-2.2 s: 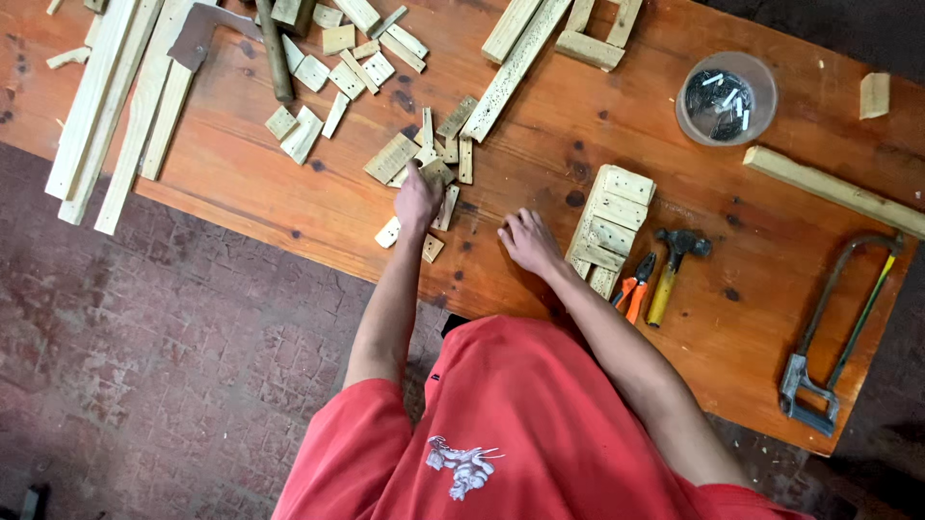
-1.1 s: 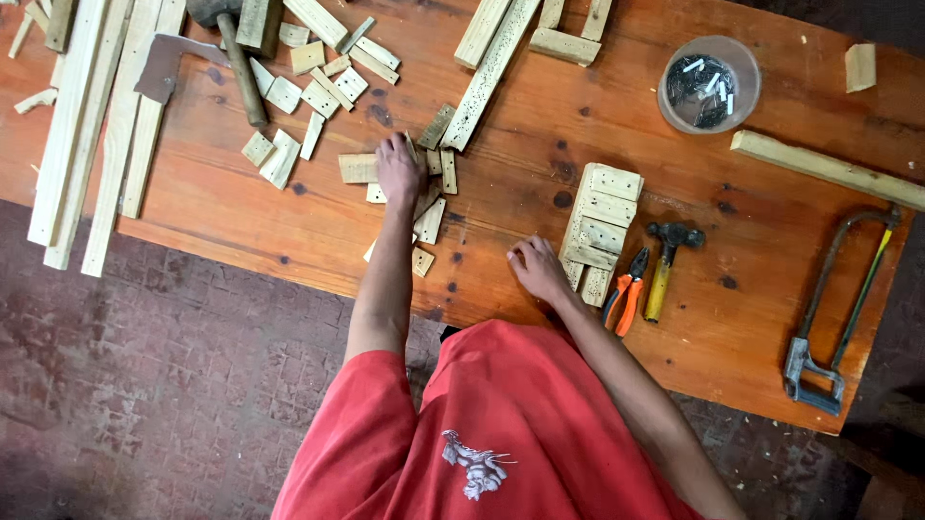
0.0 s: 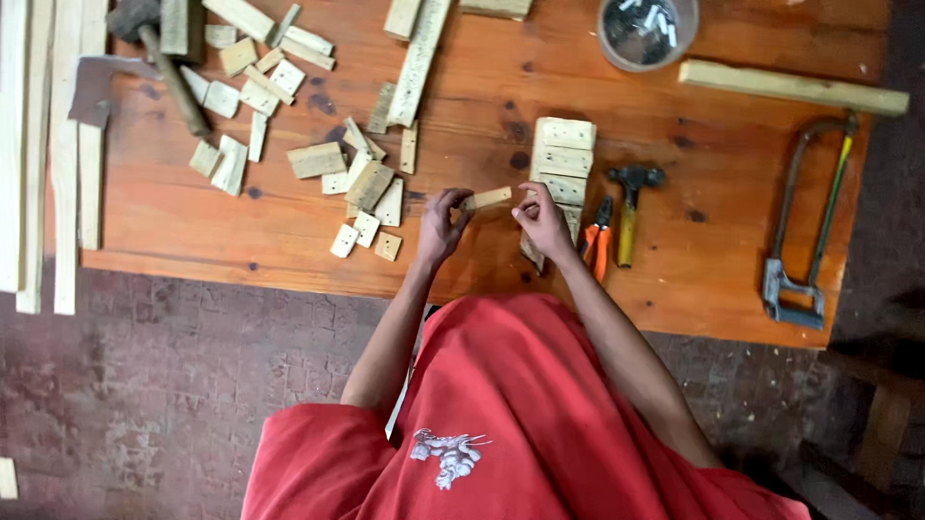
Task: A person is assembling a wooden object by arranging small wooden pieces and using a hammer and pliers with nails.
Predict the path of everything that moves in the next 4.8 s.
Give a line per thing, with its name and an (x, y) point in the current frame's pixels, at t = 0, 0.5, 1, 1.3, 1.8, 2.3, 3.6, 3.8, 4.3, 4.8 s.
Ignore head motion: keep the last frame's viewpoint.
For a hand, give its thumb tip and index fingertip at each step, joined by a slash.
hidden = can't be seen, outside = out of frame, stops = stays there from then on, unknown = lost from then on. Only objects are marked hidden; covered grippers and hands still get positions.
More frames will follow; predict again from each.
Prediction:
narrow wooden slat: (487, 198) (547, 230) (552, 242) (552, 233) (549, 224) (551, 225) (426, 167) (422, 165) (429, 168) (429, 168)
wider brown wooden slat: (371, 147) (371, 147) (371, 147) (371, 147) (371, 147) (371, 147) (381, 133) (368, 118) (433, 154) (541, 226)
left hand: (472, 211)/(471, 193) (530, 239)/(534, 225) (540, 254)/(534, 232) (541, 245)/(539, 223) (544, 237)/(531, 219) (537, 237)/(528, 222) (384, 147)/(345, 100) (387, 138)/(344, 87) (447, 180)/(409, 120) (519, 240)/(525, 214)
right hand: (515, 212)/(521, 188) (565, 240)/(567, 222) (570, 250)/(570, 234) (579, 244)/(583, 228) (577, 234)/(583, 222) (579, 234)/(584, 222) (431, 188)/(440, 180) (426, 176)/(432, 173) (453, 158)/(454, 147) (558, 234)/(569, 222)

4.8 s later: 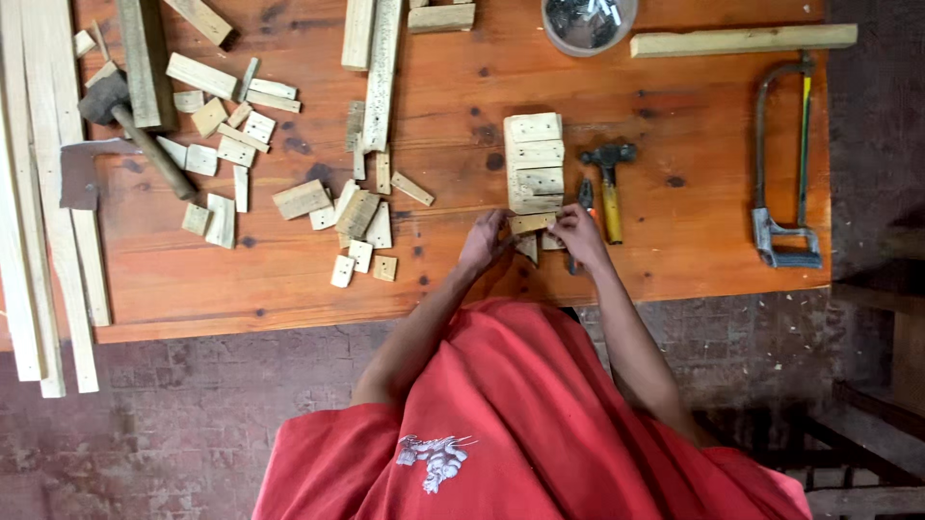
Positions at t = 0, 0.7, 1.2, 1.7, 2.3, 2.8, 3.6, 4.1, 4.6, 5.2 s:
left hand: (513, 240)/(514, 214) (530, 235)/(516, 217) (534, 227)/(517, 213) (572, 109)/(560, 115) (558, 59)/(550, 69) (562, 68)/(558, 78) (557, 76)/(553, 85) (558, 75)/(553, 85) (557, 78)/(553, 87) (564, 74)/(565, 79)
right hand: (550, 226)/(558, 213) (559, 228)/(566, 217) (567, 219)/(573, 210) (606, 82)/(609, 83) (583, 29)/(576, 6) (582, 23)/(577, 14) (595, 20)/(593, 13) (581, 34)/(583, 32) (580, 33)/(582, 34) (597, 14)/(597, 10)

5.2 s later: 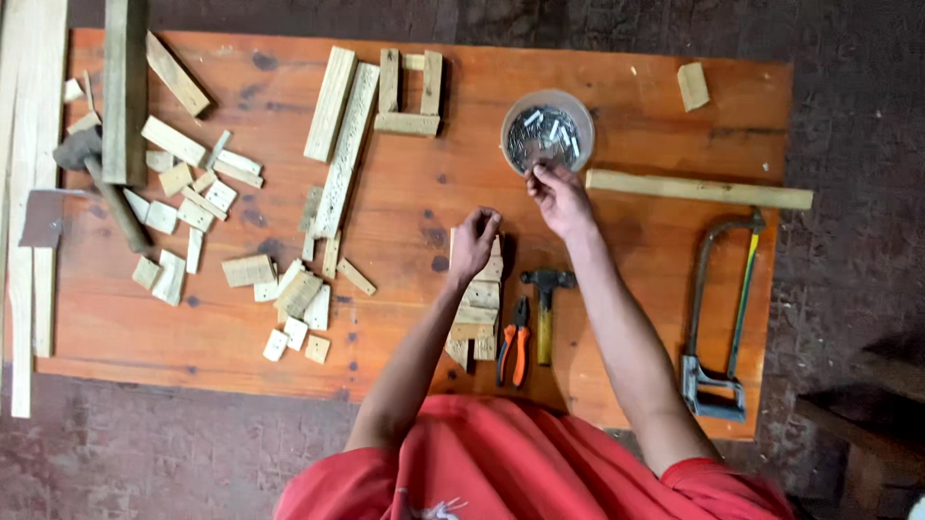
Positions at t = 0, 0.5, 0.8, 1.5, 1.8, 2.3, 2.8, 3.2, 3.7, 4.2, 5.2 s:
hammer with yellow handle: (546, 305) (546, 305) (546, 305) (544, 309) (545, 308) (550, 310) (519, 356) (511, 368) stops
left hand: (496, 216)/(499, 217) (517, 300)/(514, 287) (496, 322)/(495, 317) (480, 337)/(481, 336) (480, 334)/(482, 332) (483, 340)/(485, 337) (484, 337)/(485, 334) stops
right hand: (533, 168)/(535, 162) (521, 280)/(516, 283) (500, 311)/(496, 310) (539, 328)/(554, 324) (535, 329)/(554, 322) (546, 328)/(559, 313) (515, 365)/(519, 360) (506, 372)/(511, 375) (504, 366)/(511, 366) stops

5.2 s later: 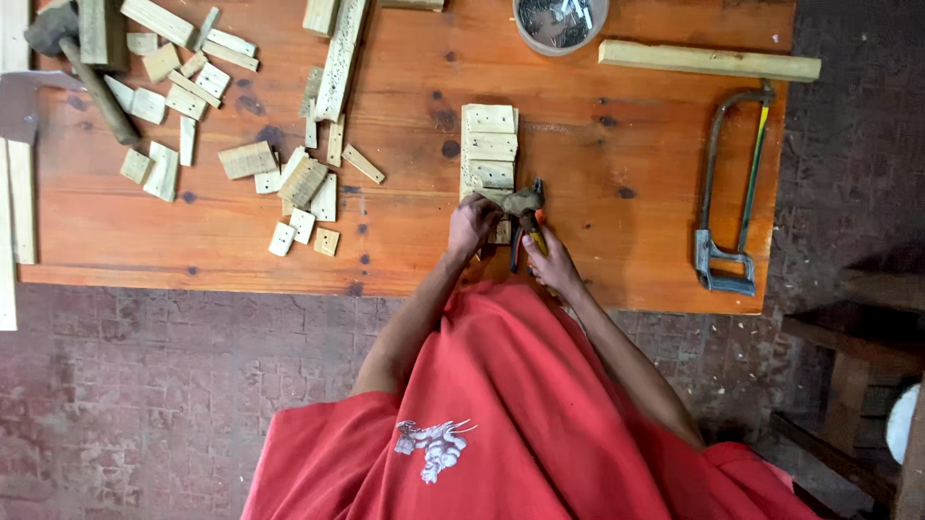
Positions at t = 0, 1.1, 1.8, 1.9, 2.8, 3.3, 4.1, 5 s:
hammer with yellow handle: (530, 227) (537, 224) (547, 237) (543, 234) (530, 207) (534, 222) (524, 214) (525, 223)
left hand: (500, 212)/(500, 212) (478, 217)/(474, 211) (478, 217)/(474, 213) (474, 220)/(473, 213) (489, 213)/(488, 207) (501, 214)/(499, 211) (484, 218)/(478, 213) (486, 215)/(478, 213)

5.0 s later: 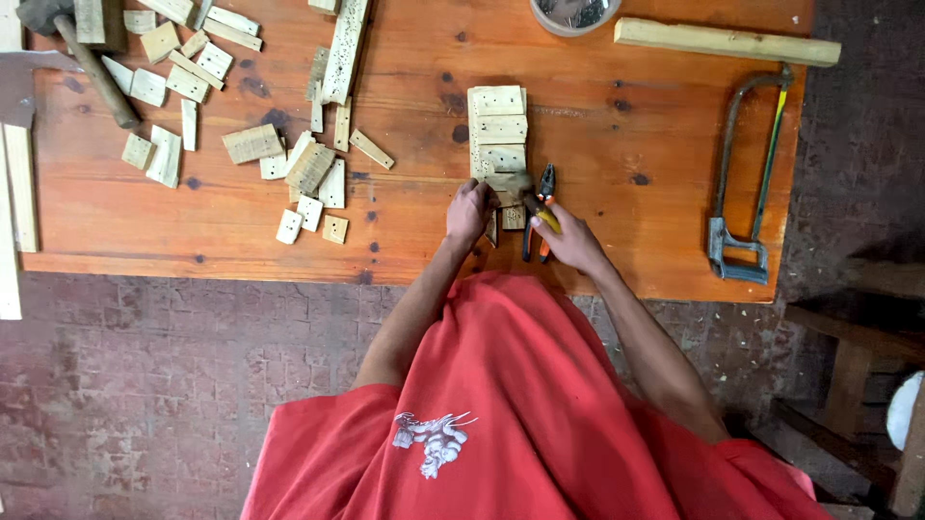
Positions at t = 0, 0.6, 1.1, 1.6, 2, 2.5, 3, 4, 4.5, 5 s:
hammer with yellow handle: (539, 209) (533, 212) (542, 201) (568, 198) (581, 200) (585, 192) (588, 190) (589, 177) (582, 181) (592, 174)
left hand: (497, 202)/(488, 200) (497, 202)/(488, 198) (497, 202)/(488, 198) (498, 201)/(488, 197) (511, 198)/(507, 195) (510, 192)/(507, 193) (515, 186)/(511, 186) outside outside outside
right hand: (532, 223)/(540, 218) (531, 224)/(539, 221) (534, 212)/(539, 213) (559, 205)/(560, 210) (572, 210)/(579, 218) (576, 197)/(579, 207) (575, 195)/(582, 203) (578, 183)/(582, 195) (574, 187)/(577, 197) (581, 181)/(586, 194)

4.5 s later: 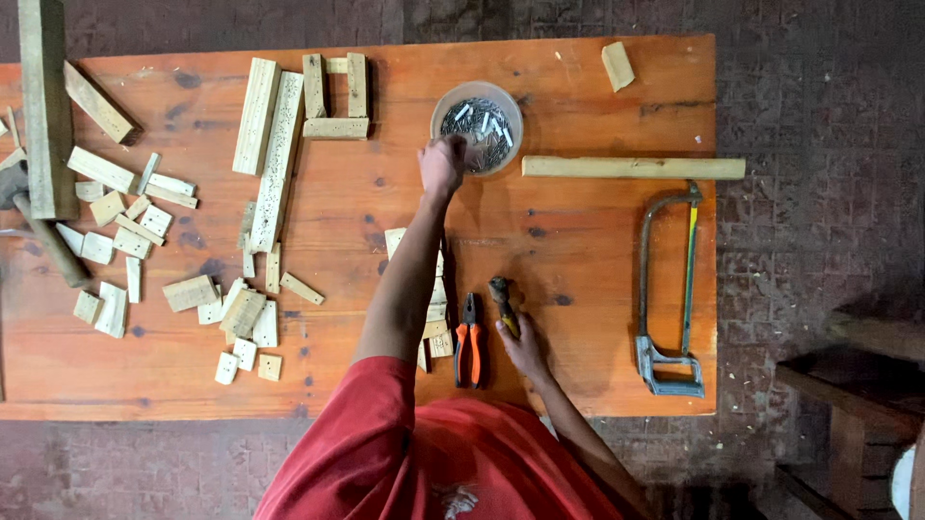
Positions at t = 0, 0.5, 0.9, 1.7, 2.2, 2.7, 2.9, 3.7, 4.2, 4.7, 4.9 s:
hammer with yellow handle: (506, 312) (509, 312) (510, 313) (462, 377) (450, 379) (471, 381) (473, 379) (470, 373) (471, 371) (457, 364) (459, 363)
left hand: (461, 142)/(466, 144) (468, 138)/(468, 142) (460, 163)/(456, 159) (395, 361)/(397, 354) (395, 364)/(398, 359) (427, 342)/(430, 337) (430, 338)/(434, 335) (433, 337)/(436, 335) stops
right hand: (497, 321)/(504, 325) (498, 321)/(506, 330) (500, 321)/(508, 330) (457, 388)/(464, 392) (440, 386)/(448, 390) (462, 389)/(468, 398) (465, 386)/(471, 394) (462, 380)/(467, 387) (462, 378)/(467, 383) (449, 372)/(458, 374) (450, 372)/(459, 376)

